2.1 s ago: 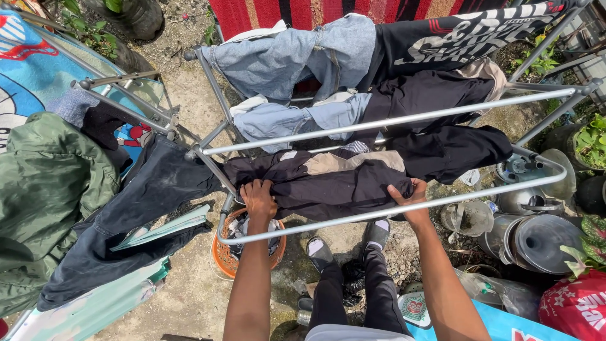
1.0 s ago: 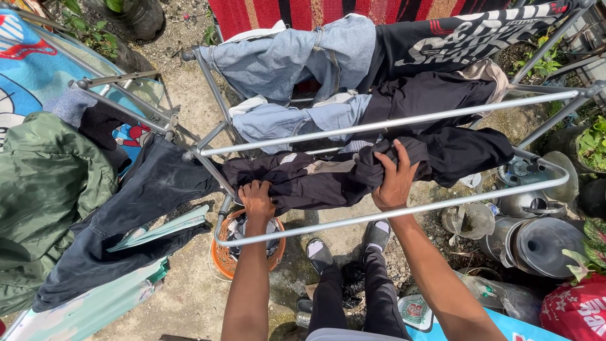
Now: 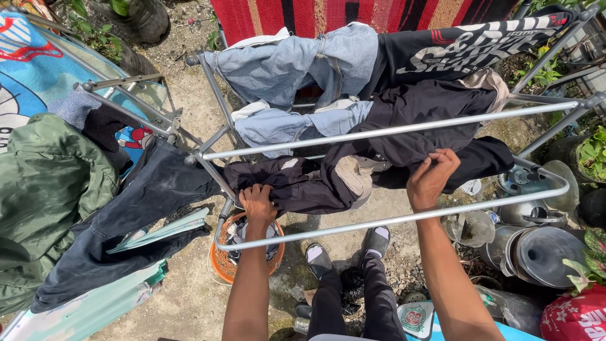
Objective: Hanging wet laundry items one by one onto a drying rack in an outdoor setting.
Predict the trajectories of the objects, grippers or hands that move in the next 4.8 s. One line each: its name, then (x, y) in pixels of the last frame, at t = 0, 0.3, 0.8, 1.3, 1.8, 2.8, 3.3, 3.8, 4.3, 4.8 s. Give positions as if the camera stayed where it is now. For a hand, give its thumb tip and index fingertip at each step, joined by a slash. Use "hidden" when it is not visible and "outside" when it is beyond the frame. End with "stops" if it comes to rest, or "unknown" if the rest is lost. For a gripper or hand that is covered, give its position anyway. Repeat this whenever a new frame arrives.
dark trousers with beige lining: (331, 176) (327, 180) (320, 189) (316, 189) (321, 191) (322, 191) (320, 194) (321, 191) (315, 191) (320, 180)
left hand: (270, 203)/(270, 191) (270, 203)/(270, 191) (274, 202)/(270, 189) (274, 202)/(270, 189) (274, 204)/(271, 190) (272, 206)/(270, 191) (273, 205)/(271, 192) (282, 199)/(272, 181) (275, 246)/(262, 231) (282, 285)/(276, 282)
right hand: (429, 157)/(430, 156) (364, 171)/(369, 157) (351, 168)/(361, 173) (368, 163)/(383, 139) (362, 163)/(374, 177) (358, 153)/(373, 157) (377, 148)/(396, 135) (355, 181)/(355, 166) (354, 197)/(356, 177) (333, 244)/(324, 232)

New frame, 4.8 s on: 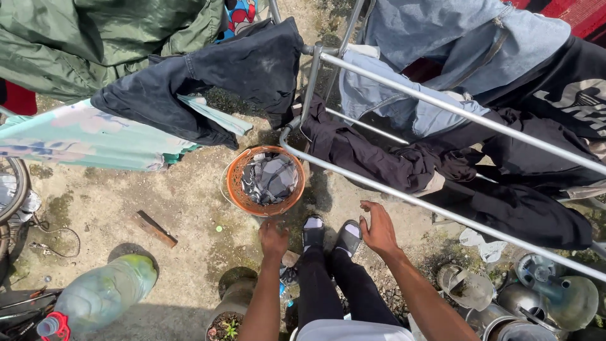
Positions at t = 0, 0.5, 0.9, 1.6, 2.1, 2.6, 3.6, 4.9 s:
gray plaid shorts: (276, 177) (276, 177) (276, 177) (277, 171) (262, 185) (232, 220) (330, 200) outside
left hand: (286, 228)/(281, 222) (275, 232)/(273, 226) (262, 210)/(259, 204) (264, 190)/(253, 188) (259, 205)/(254, 202) (222, 230)/(209, 217) (250, 228)/(228, 216) unknown
right hand: (362, 218)/(362, 202) (325, 216)/(321, 208) (290, 196)/(288, 188) (288, 181)/(286, 179) (275, 191)/(277, 189) (253, 219)/(253, 224) (488, 124)/(477, 126) unknown

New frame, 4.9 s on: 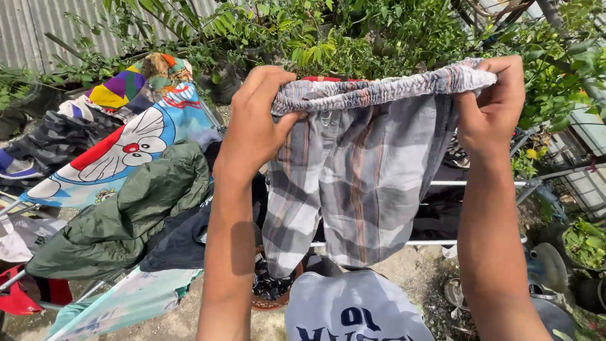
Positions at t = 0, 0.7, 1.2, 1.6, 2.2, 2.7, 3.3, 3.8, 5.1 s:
gray plaid shorts: (355, 161) (400, 129) (352, 194) (345, 210) (349, 197) (346, 199) (349, 200) (355, 183) (355, 182)
left hand: (302, 113)/(293, 76) (357, 28)/(353, 15) (316, 154)/(310, 148) (300, 177)/(298, 178) (294, 163)/(290, 162) (303, 226)/(286, 220) (305, 179)/(304, 185) (310, 187)/(300, 193) (288, 186)/(278, 174)
right hand: (460, 77)/(475, 80) (576, 2)/outside (402, 153)/(411, 143) (395, 178)/(402, 179) (398, 175)/(397, 178) (390, 228)/(406, 227) (404, 191)/(403, 197) (412, 178)/(410, 183) (415, 191)/(430, 170)

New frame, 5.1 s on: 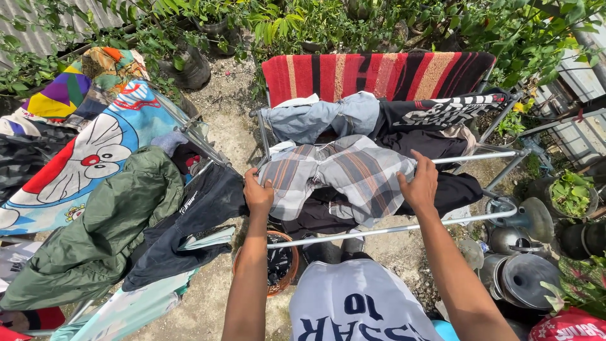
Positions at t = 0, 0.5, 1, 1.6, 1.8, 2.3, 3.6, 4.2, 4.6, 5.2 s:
gray plaid shorts: (336, 172) (340, 171) (340, 172) (338, 179) (339, 188) (343, 183) (298, 171) stops
left hand: (267, 181)/(255, 170) (274, 176)/(276, 174) (286, 177)/(283, 176) (301, 168)/(296, 178) (304, 165)/(296, 182) (294, 180)/(286, 176) (268, 294)/(267, 288) (269, 311)/(267, 305) (260, 280)/(255, 276) (261, 263)/(263, 262)
right hand: (400, 175)/(414, 151) (402, 158)/(400, 156) (387, 181)/(386, 162) (356, 154)/(370, 175) (358, 151)/(373, 175) (380, 180)/(380, 163) (351, 255)/(345, 243) (304, 282)/(297, 272) (282, 269)/(277, 259) (280, 262)/(280, 254)

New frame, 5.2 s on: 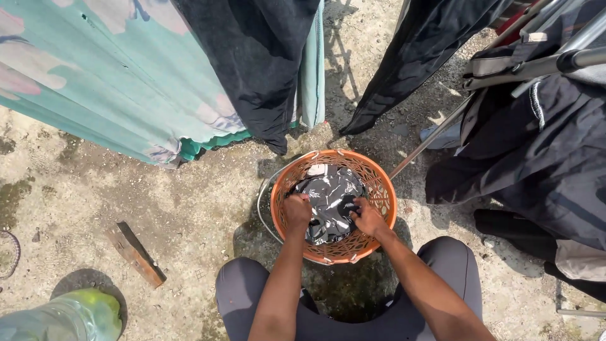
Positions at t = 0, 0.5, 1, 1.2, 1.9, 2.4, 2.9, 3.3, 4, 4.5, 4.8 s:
black shirt with white leaf print: (329, 202) (326, 205) (341, 195) (359, 190) (506, 158) hidden hidden hidden hidden hidden hidden
left hand: (306, 202)/(310, 202) (321, 178)/(315, 176) (305, 166)/(304, 157) (331, 193)/(321, 175) (416, 269)/(384, 191) unknown
right hand: (346, 218)/(351, 206) (331, 212)/(337, 206) (369, 167)/(366, 168) (390, 156)/(385, 160) unknown

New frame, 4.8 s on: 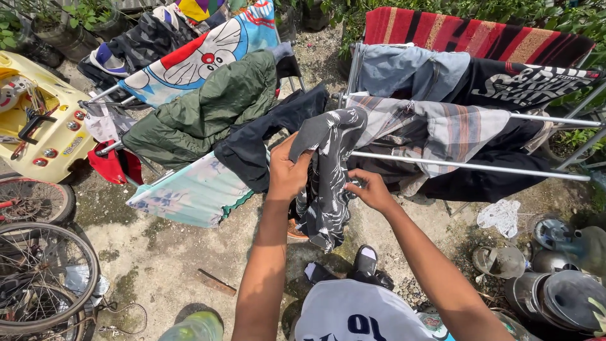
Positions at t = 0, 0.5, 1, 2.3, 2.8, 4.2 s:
black shirt with white leaf print: (327, 175) (339, 164) (360, 191) (588, 115) (517, 120) (539, 124)
left hand: (312, 141)/(319, 130) (307, 145)/(273, 116) (365, 150)/(368, 150) (499, 50)/(485, 68) (449, 74)/(435, 74) (482, 95)/(461, 91)
right hand: (346, 185)/(346, 176) (377, 149)/(377, 149) (371, 189)/(372, 165) outside outside outside

